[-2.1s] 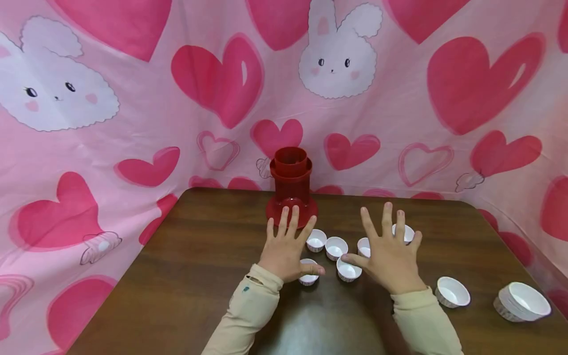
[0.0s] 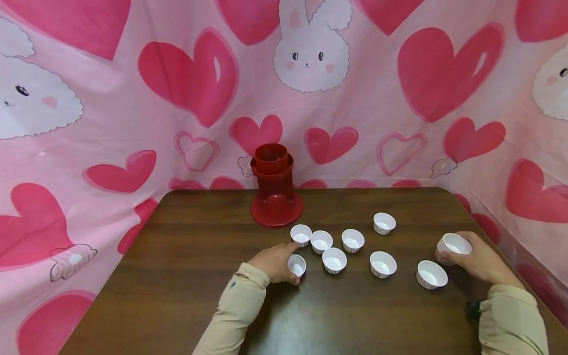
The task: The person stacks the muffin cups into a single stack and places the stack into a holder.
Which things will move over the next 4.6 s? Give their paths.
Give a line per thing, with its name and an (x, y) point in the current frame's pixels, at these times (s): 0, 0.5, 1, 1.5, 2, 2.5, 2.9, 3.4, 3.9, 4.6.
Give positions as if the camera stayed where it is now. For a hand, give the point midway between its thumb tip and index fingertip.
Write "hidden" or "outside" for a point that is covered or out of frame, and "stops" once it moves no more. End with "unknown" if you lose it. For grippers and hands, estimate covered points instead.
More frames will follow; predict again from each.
white paper muffin cup: (296, 266) (296, 266) (296, 263) (297, 258) (302, 249) (308, 239) (330, 238) (362, 225) (394, 214) (424, 215)
left hand: (299, 267) (298, 270) (296, 270) (298, 261) (308, 250) (315, 241) (338, 240) (368, 226) (401, 214) (431, 216)

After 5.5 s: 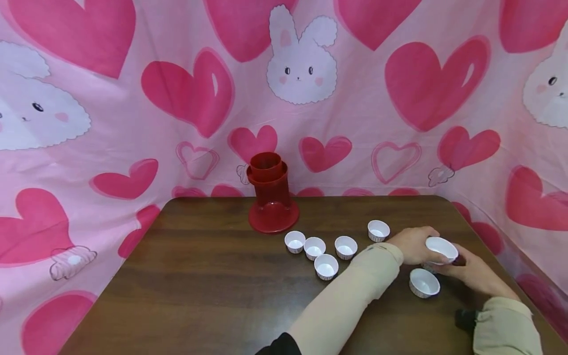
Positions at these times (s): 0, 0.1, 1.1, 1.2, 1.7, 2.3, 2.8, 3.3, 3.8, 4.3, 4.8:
white paper muffin cup: (295, 242) (295, 242) (295, 242) (295, 242) (295, 242) (295, 242) (295, 242) (294, 244) (292, 240) (299, 234) (318, 225)
left hand: (449, 252) (449, 252) (438, 259) (435, 260) (400, 249) (349, 244) (308, 237) (301, 243) (298, 240) (306, 235) (325, 225)

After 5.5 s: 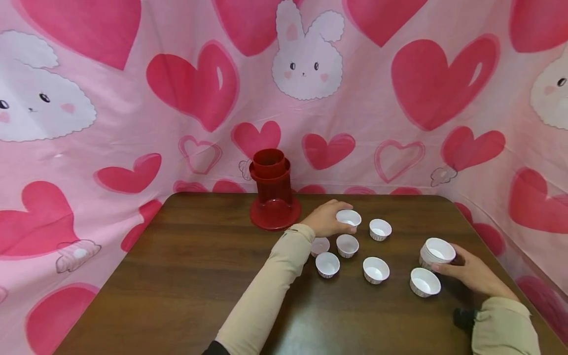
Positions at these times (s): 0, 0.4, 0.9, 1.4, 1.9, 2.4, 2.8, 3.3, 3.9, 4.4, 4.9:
white paper muffin cup: (348, 220) (366, 219) (396, 227) (431, 241) (445, 245) (447, 245) (444, 249) (439, 249) (439, 249) (439, 248) hidden
white paper muffin cup: (424, 283) (424, 283) (424, 283) (424, 283) (424, 283) (424, 283) (424, 283) (424, 283) (425, 285) (436, 279) (442, 249)
left hand: (356, 219) (374, 220) (402, 227) (436, 242) (451, 247) (453, 244) (446, 250) (428, 265) (431, 293) (445, 284) (456, 254)

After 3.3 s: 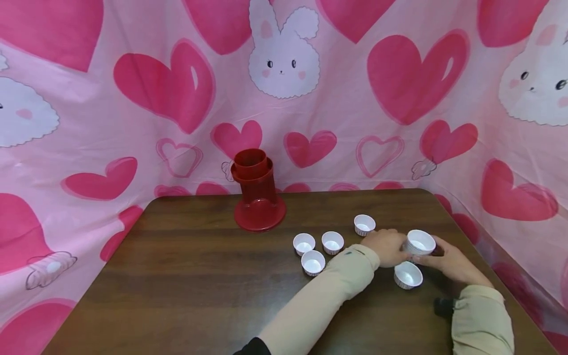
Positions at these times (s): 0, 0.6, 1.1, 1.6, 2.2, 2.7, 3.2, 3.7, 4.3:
white paper muffin cup: (408, 275) (409, 277) (419, 270) (422, 240) (424, 239) (427, 240) (421, 240) stops
left hand: (411, 257) (414, 285) (427, 275) (436, 244) (436, 242) (433, 242) (416, 251) (371, 267) (372, 274)

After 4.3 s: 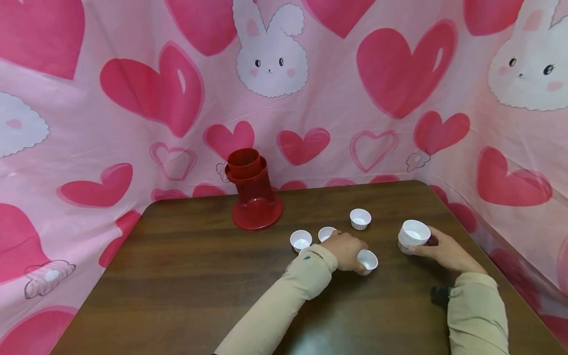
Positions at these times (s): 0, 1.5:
white paper muffin cup: (367, 261) (414, 234)
left hand: (368, 267) (419, 233)

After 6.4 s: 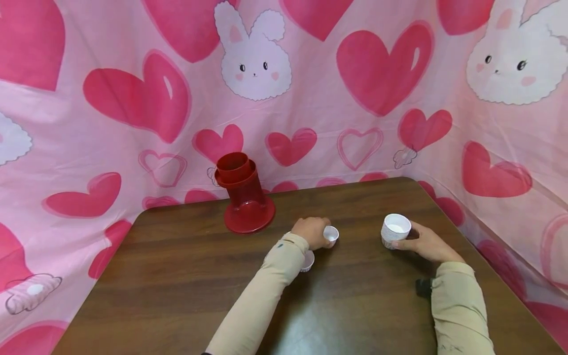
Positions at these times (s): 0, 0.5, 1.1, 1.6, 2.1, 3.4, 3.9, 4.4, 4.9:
white paper muffin cup: (330, 236) (364, 223) (399, 219) (399, 226) stops
white paper muffin cup: (306, 261) (306, 261) (306, 261) (306, 261) hidden (306, 271) (315, 267) (347, 235) (381, 214)
left hand: (332, 238) (370, 223) (407, 217) (401, 227) (371, 241) (311, 276) (320, 269) (352, 231) (385, 215)

